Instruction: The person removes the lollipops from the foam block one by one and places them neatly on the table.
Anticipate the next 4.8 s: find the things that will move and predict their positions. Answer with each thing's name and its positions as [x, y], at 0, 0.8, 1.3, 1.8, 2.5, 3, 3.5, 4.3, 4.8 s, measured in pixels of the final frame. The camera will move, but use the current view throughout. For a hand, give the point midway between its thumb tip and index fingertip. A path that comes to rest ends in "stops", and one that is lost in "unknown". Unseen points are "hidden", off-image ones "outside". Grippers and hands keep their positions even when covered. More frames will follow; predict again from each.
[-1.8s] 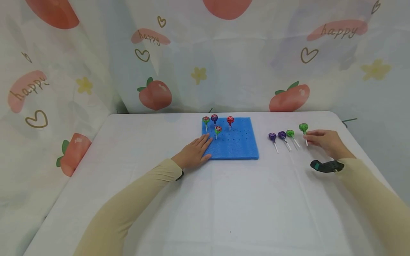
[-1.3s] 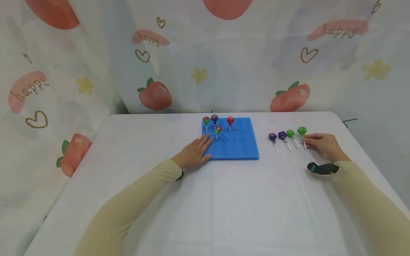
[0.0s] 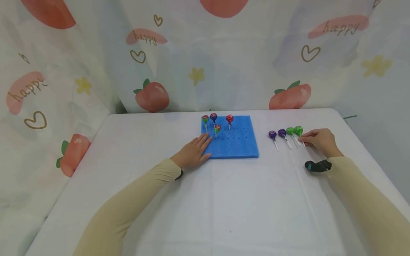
right hand: [307, 138] [310, 139] [314, 132] [285, 125] [241, 134] [231, 135] [225, 134] [222, 134] [222, 133]

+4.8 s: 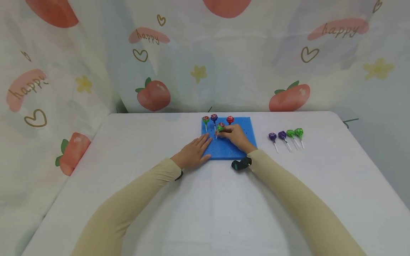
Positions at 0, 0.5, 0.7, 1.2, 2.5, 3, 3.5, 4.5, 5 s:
green lollipop with red top: [220, 129] [221, 127] [222, 127] [225, 130] [251, 135] [269, 131] [297, 119] [312, 131] [309, 135]
right hand: [224, 133] [225, 133] [225, 134] [228, 136] [254, 143] [273, 138] [300, 128] [320, 138] [318, 141]

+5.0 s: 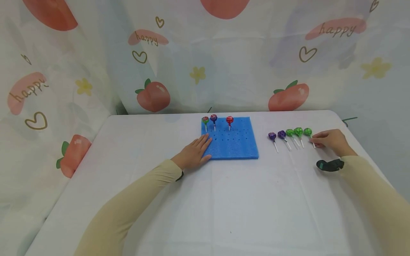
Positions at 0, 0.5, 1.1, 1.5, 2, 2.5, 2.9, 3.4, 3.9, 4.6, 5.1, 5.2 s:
right hand: [317, 140] [316, 140] [319, 138] [319, 129] [288, 118] [254, 118] [242, 122] [237, 125] stops

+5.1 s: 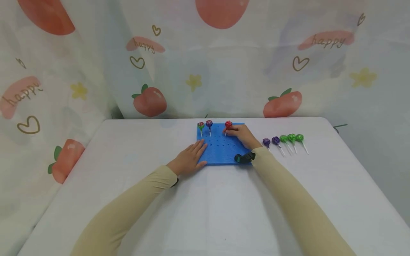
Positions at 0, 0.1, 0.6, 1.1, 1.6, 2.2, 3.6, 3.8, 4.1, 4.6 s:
red lollipop: [228, 126] [230, 125] [236, 121] [232, 122] [238, 120] [262, 118] [315, 124] [316, 126] [317, 129] [313, 135]
right hand: [232, 131] [233, 130] [238, 126] [236, 128] [241, 128] [266, 126] [318, 131] [320, 133] [321, 135] [320, 140]

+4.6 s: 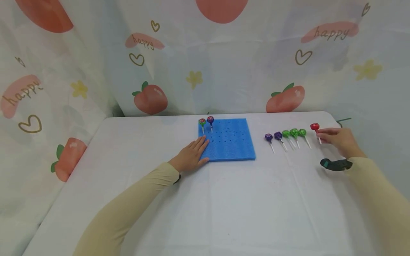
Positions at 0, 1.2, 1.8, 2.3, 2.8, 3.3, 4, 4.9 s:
right hand: [323, 133] [321, 139] [324, 136] [323, 133] [291, 126] [253, 127] [228, 125] [219, 126]

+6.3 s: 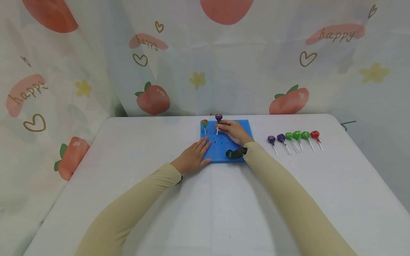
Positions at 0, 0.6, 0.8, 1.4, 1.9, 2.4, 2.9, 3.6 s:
purple lollipop: [218, 119] [217, 123] [219, 128] [231, 137] [243, 143] [257, 147] [273, 150] [286, 157]
right hand: [226, 123] [226, 129] [228, 133] [239, 143] [251, 149] [265, 152] [280, 156] [294, 163]

